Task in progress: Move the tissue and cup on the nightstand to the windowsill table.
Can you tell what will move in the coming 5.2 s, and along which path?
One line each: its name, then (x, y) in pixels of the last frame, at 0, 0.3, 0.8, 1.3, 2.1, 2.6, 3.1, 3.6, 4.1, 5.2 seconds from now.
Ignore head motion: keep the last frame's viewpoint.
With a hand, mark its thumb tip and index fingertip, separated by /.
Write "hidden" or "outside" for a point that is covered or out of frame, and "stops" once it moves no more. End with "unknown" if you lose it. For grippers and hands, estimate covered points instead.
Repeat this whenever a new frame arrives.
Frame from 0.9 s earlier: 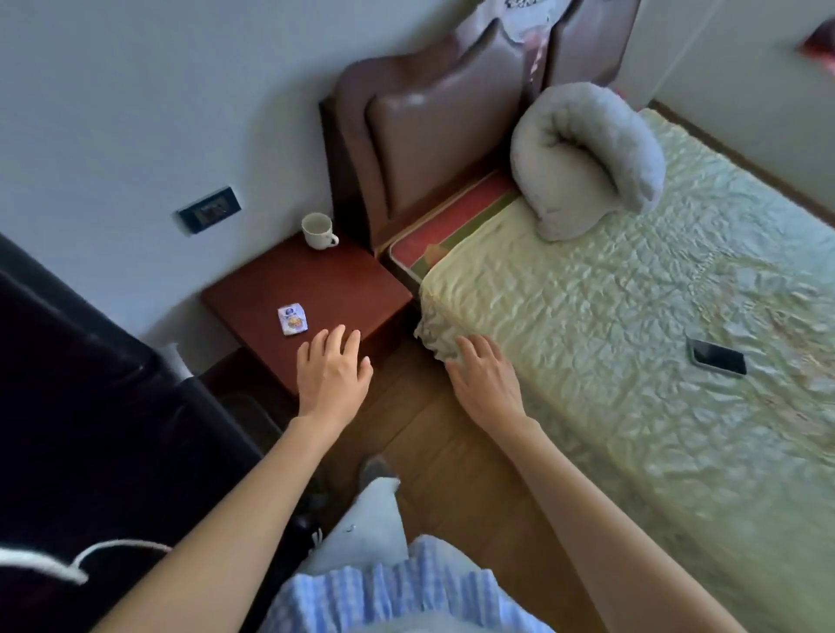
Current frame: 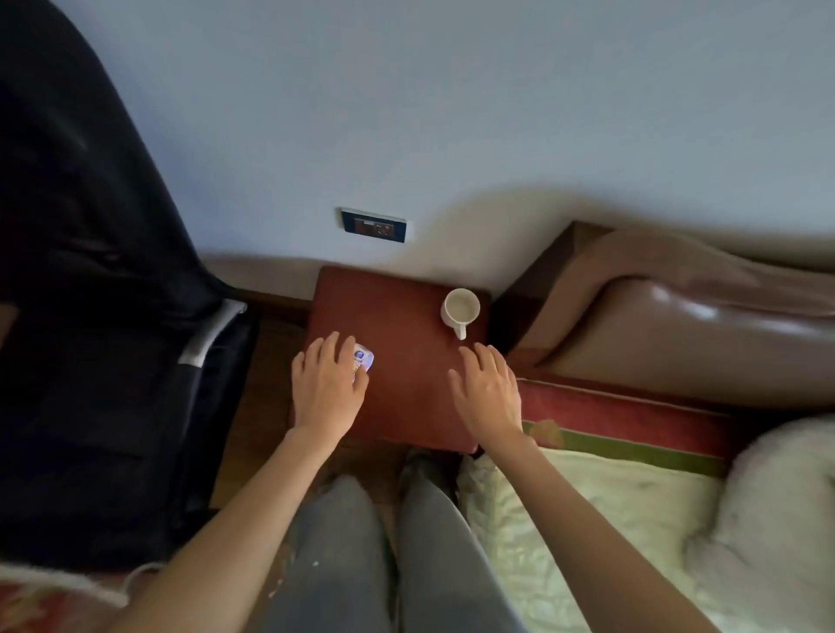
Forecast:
small purple and white tissue pack: (361, 358) (361, 358) (360, 358) (374, 364) (376, 365) (326, 439) outside outside outside outside
white ceramic mug: (461, 311) (461, 311) (461, 311) (461, 311) (452, 331) (421, 400) (228, 631) outside outside outside
left hand: (357, 373)/(345, 346) (363, 377)/(351, 354) (365, 374)/(355, 347) (371, 371)/(373, 348) (374, 369)/(371, 345) (325, 445)/(310, 412) outside outside outside outside
right hand: (454, 378)/(466, 358) (459, 370)/(468, 351) (456, 358)/(471, 341) (451, 343)/(468, 331) (462, 334)/(467, 341) (428, 405)/(439, 408) outside outside outside outside

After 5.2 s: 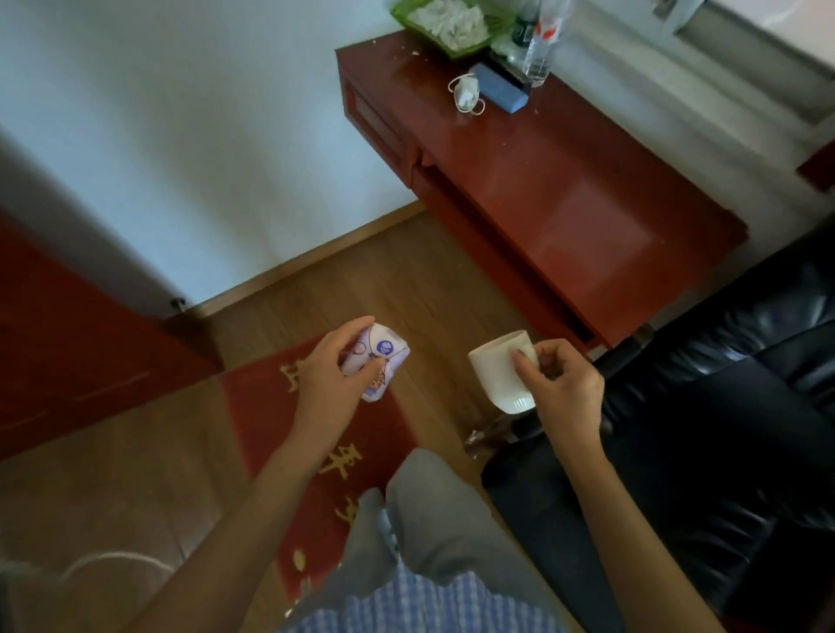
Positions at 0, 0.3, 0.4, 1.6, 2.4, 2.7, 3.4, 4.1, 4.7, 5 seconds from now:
small purple and white tissue pack: (376, 358) (380, 257) (384, 222) (464, 71) (504, 109) (493, 109) (485, 114) stops
white ceramic mug: (506, 371) (484, 291) (481, 257) (511, 100) (557, 104) (553, 97) (557, 97) (573, 83) stops
left hand: (380, 364)/(374, 322) (383, 261)/(377, 227) (386, 224)/(381, 193) (465, 69)/(474, 54) (507, 111)/(513, 97) (495, 109)/(502, 97) (477, 128)/(485, 124) (508, 138)/(517, 135) (503, 151)/(513, 143) (504, 149)/(514, 141)
right hand: (519, 352)/(526, 364) (492, 272)/(498, 279) (489, 237)/(495, 244) (524, 90)/(524, 94) (565, 103)/(568, 102) (561, 95)/(563, 95) (566, 95)/(563, 101) (580, 82)/(576, 90) (570, 79)/(569, 89) (555, 89)/(554, 95)

